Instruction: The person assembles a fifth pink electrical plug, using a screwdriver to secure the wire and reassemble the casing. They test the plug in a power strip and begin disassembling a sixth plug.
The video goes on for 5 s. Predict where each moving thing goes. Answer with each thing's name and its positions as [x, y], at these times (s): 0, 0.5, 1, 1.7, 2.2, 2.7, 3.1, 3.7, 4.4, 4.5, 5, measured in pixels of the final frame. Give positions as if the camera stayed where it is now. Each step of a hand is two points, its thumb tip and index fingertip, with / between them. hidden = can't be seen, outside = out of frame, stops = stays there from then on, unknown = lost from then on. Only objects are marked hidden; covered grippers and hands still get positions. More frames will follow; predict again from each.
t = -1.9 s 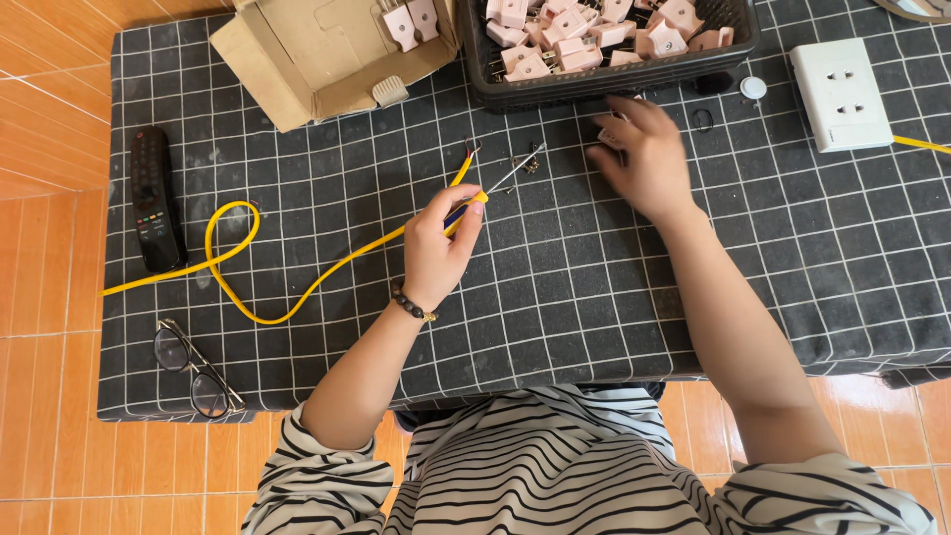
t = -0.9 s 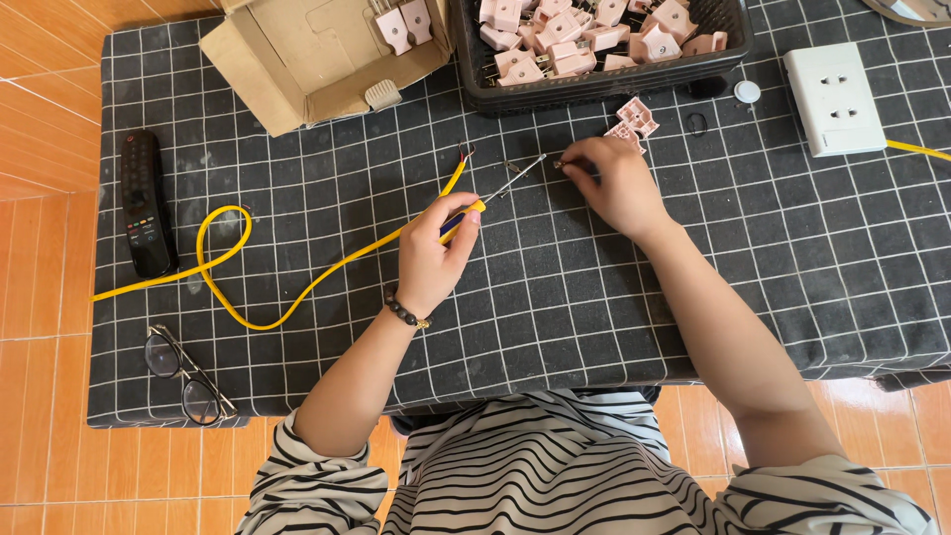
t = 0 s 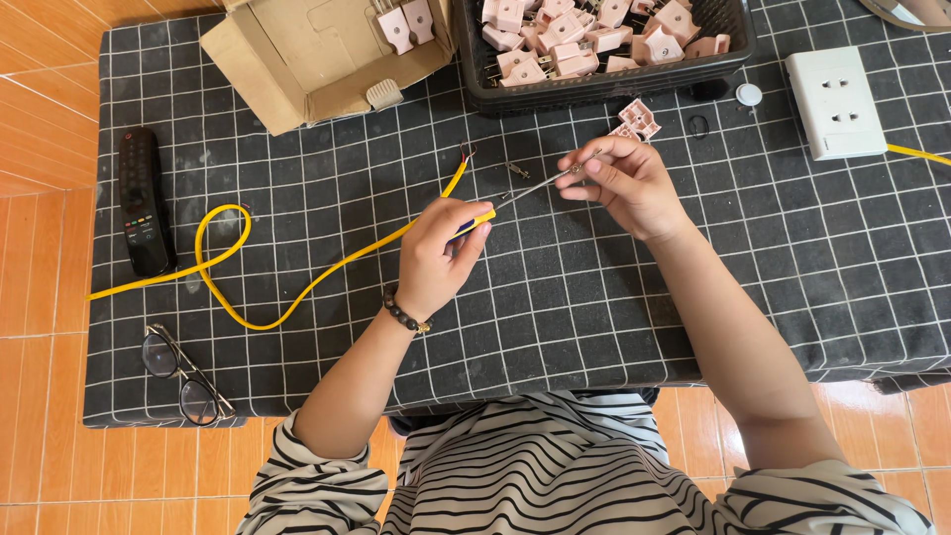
yellow and blue screwdriver: [487, 215] [491, 215] [482, 213] [483, 212] [483, 209] [479, 216] [464, 205] [468, 209] stops
metal plug pin: [581, 165] [577, 172] [559, 182] [565, 177] [567, 176] [567, 179] [569, 177] hidden hidden hidden hidden
metal plug pin: [519, 171] [519, 171] [519, 171] [519, 171] [519, 171] [519, 171] [519, 171] [519, 171] [545, 170] [547, 171] [568, 169]
left hand: [486, 223]/[492, 207] [485, 222]/[495, 205] [478, 216]/[483, 202] [482, 218]/[487, 196] [475, 215]/[481, 203] [461, 206]/[475, 210] [438, 192]/[462, 199] [443, 195]/[467, 201] stops
right hand: [587, 164]/[579, 161] [579, 169]/[573, 162] [560, 181]/[559, 174] [567, 175]/[566, 167] [571, 172]/[570, 165] [566, 175]/[566, 167] [572, 163]/[568, 165] [533, 193]/[529, 176] [541, 190]/[547, 185] [543, 188]/[546, 183] [562, 169]/[570, 165]

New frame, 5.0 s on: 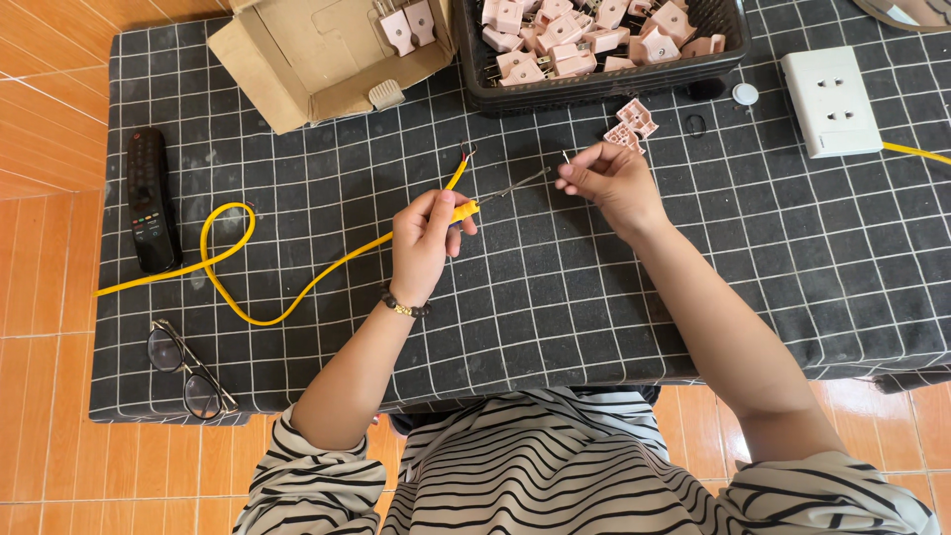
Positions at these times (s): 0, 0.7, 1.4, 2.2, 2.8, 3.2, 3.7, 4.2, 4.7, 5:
left hand: [447, 193]/[469, 202] [456, 196]/[476, 204] [481, 211]/[477, 199] [478, 216]/[491, 211] [483, 218]/[487, 196] [480, 215]/[484, 194] [467, 208]/[481, 203] [454, 194]/[457, 184] [466, 210]/[459, 207] [443, 201]/[441, 187]
right hand: [561, 168]/[569, 164] [575, 156]/[568, 144] [583, 158]/[572, 153] [567, 172]/[570, 161] [570, 165]/[573, 157] stops

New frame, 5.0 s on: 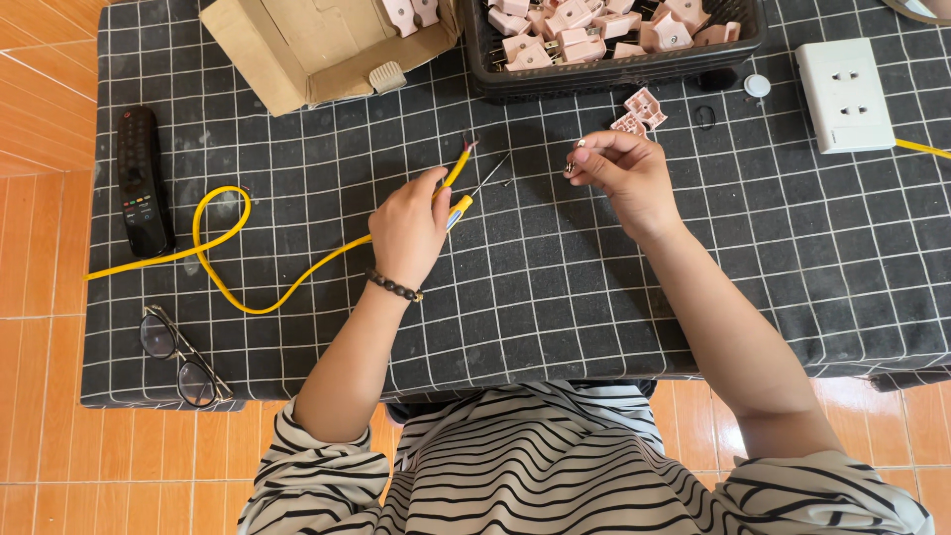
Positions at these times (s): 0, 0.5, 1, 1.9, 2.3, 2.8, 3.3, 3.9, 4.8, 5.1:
yellow and blue screwdriver: [464, 204] [464, 204] [464, 204] [464, 204] [466, 202] [452, 179] [466, 200] [469, 201] [474, 205] [477, 208]
yellow cable with stripped end: [342, 248] [373, 244] [379, 244] [378, 253] [370, 257] stops
metal plug pin: [571, 163] [577, 160] [575, 174] [570, 173] [567, 174] [568, 175] [561, 179] stops
left hand: [445, 191]/[443, 175] [500, 234]/[511, 215] [509, 241]/[522, 222] [512, 247]/[521, 229] [464, 209]/[463, 187] [435, 175]/[445, 173] [461, 197]/[459, 192] [462, 190]/[464, 194] [465, 203]/[470, 191] [466, 205]/[473, 185]
right hand: [578, 150]/[577, 146] [596, 145]/[585, 141] [587, 157]/[579, 152] [576, 160]/[573, 158] [575, 159]/[572, 156] [573, 160]/[570, 158] [568, 163]/[565, 160] stops

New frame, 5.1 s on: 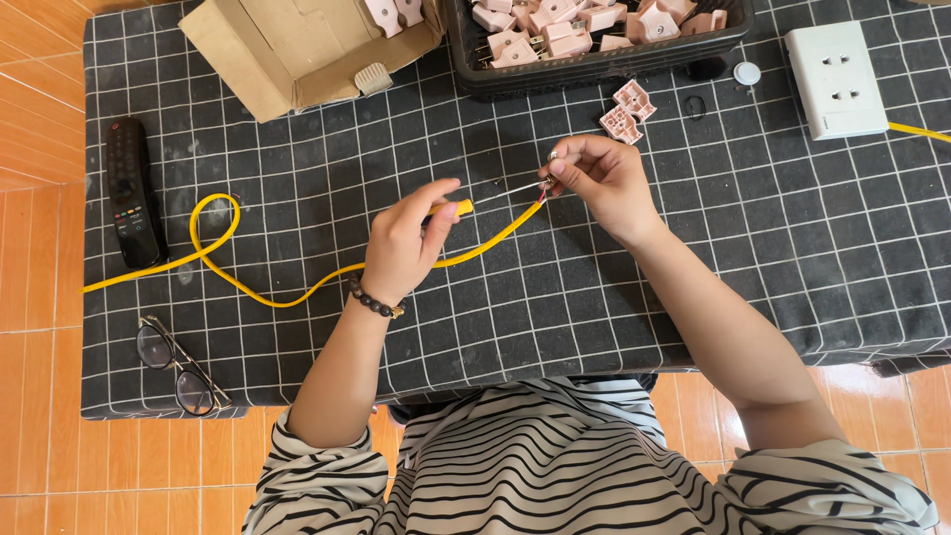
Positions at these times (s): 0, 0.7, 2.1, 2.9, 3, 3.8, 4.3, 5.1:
yellow and blue screwdriver: [464, 208] [464, 208] [451, 200] [456, 207] [455, 206] [462, 213] [456, 205] [471, 247]
metal plug pin: [548, 178] [549, 178] [554, 164] [547, 177] [546, 177] [548, 181] [552, 169] [554, 157]
left hand: [452, 206]/[459, 186] [453, 208]/[457, 178] [457, 206]/[451, 191] [459, 208]/[455, 200] [460, 207]/[455, 200] [465, 218]/[471, 200] [463, 211]/[463, 195] [489, 244]/[486, 237]
right hand: [550, 163]/[550, 159] [548, 164]/[548, 161] [563, 154]/[559, 147] [553, 166]/[553, 158] [550, 170]/[551, 161] [547, 173]/[551, 167] [559, 156]/[559, 150] [567, 158]/[572, 151]

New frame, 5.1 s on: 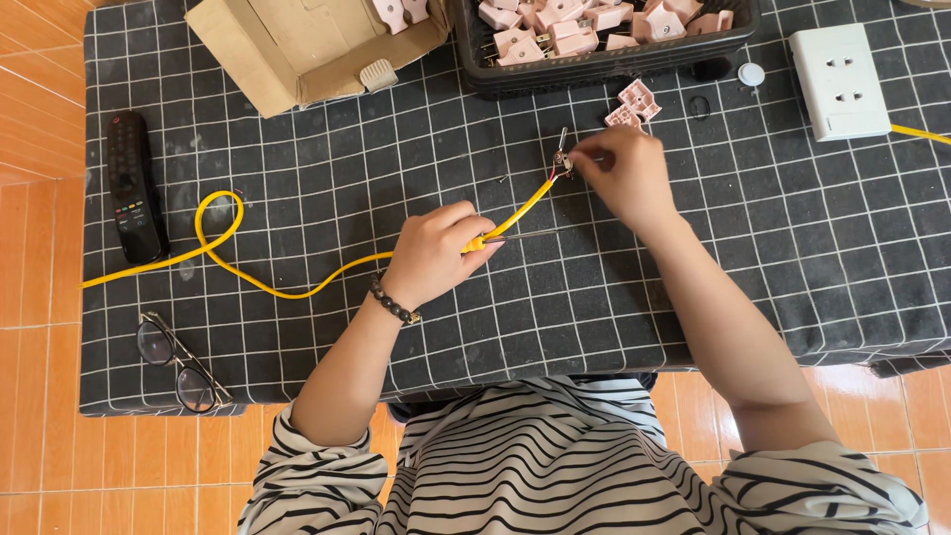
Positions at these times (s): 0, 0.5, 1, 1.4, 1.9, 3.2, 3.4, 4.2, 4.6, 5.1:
yellow and blue screwdriver: [477, 244] [476, 244] [467, 244] [464, 244] [465, 246] [464, 242] [465, 240] [464, 237] [467, 236] [455, 221]
metal plug pin: [569, 169] [569, 170] [571, 162] [578, 142] [578, 142] [572, 147] [573, 146] [575, 151] [578, 157] [573, 159]
metal plug pin: [560, 155] [557, 158] [557, 139] [561, 140] [563, 139] [561, 136] [561, 134] [561, 133] [565, 134] [559, 140]
left hand: [494, 241]/[491, 234] [496, 241]/[491, 234] [494, 238]/[489, 232] [500, 238]/[494, 235] [499, 238]/[495, 239] [498, 235]/[494, 232] [499, 234]/[495, 231] [498, 231]/[493, 227] [499, 231]/[492, 228] [485, 225]/[470, 196]
right hand: [572, 156]/[577, 150] [566, 178]/[574, 172] [561, 166]/[561, 164] [592, 131]/[581, 125] [589, 139]/[581, 130] [585, 144]/[575, 137] [587, 143]/[577, 135] [590, 144]/[580, 138] [587, 147]/[578, 141] [581, 148]/[573, 142]

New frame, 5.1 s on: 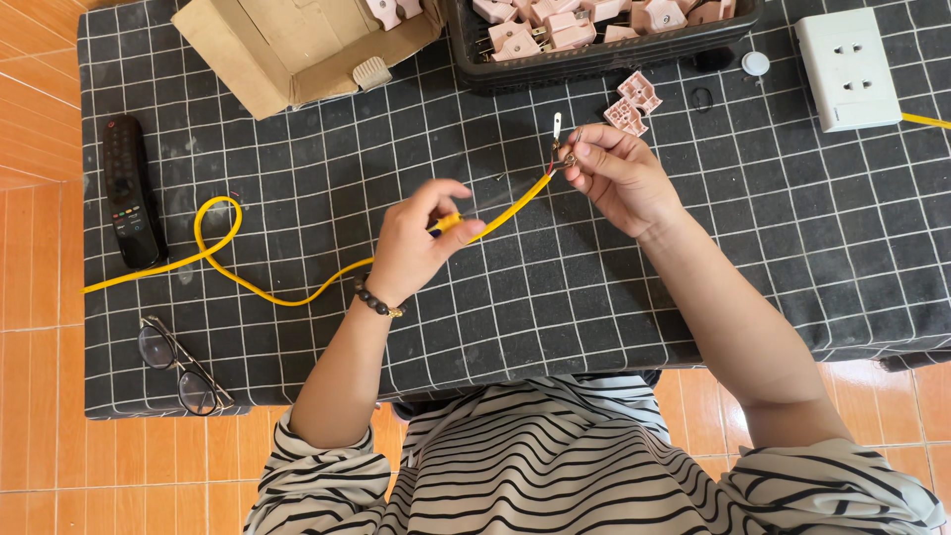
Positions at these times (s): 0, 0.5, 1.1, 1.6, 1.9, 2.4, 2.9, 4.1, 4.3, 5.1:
yellow and blue screwdriver: [450, 221] [457, 205] [452, 212] [450, 209] [456, 205] [463, 201] [459, 205] [463, 210] [468, 208] [417, 179]
yellow cable with stripped end: [361, 263] [335, 283] [332, 285] [332, 285] [334, 283] [338, 281] [335, 282] [348, 277] stops
metal plug pin: [571, 156] [557, 168] [541, 175] [536, 178] [538, 174] [543, 172] [544, 171] [550, 176] stops
metal plug pin: [556, 137] [544, 151] [535, 161] [530, 165] [532, 161] [537, 159] [539, 157] [544, 165] [548, 156] [539, 157]
left hand: [481, 225]/[465, 196] [464, 214]/[466, 198] [453, 206]/[444, 211] [450, 197]/[437, 204] [456, 205]/[452, 202] [459, 207]/[464, 209] [447, 205]/[450, 184] [460, 215]/[489, 208] [453, 205]/[484, 195] [480, 221]/[491, 219]
right hand: [578, 145]/[570, 139] [563, 159]/[557, 152] [548, 173]/[545, 165] [539, 180]/[541, 173] [542, 173]/[543, 168] [546, 170]/[547, 164] [548, 170]/[550, 165] [551, 172]/[549, 169] [563, 163]/[553, 162] [558, 172]/[558, 159]

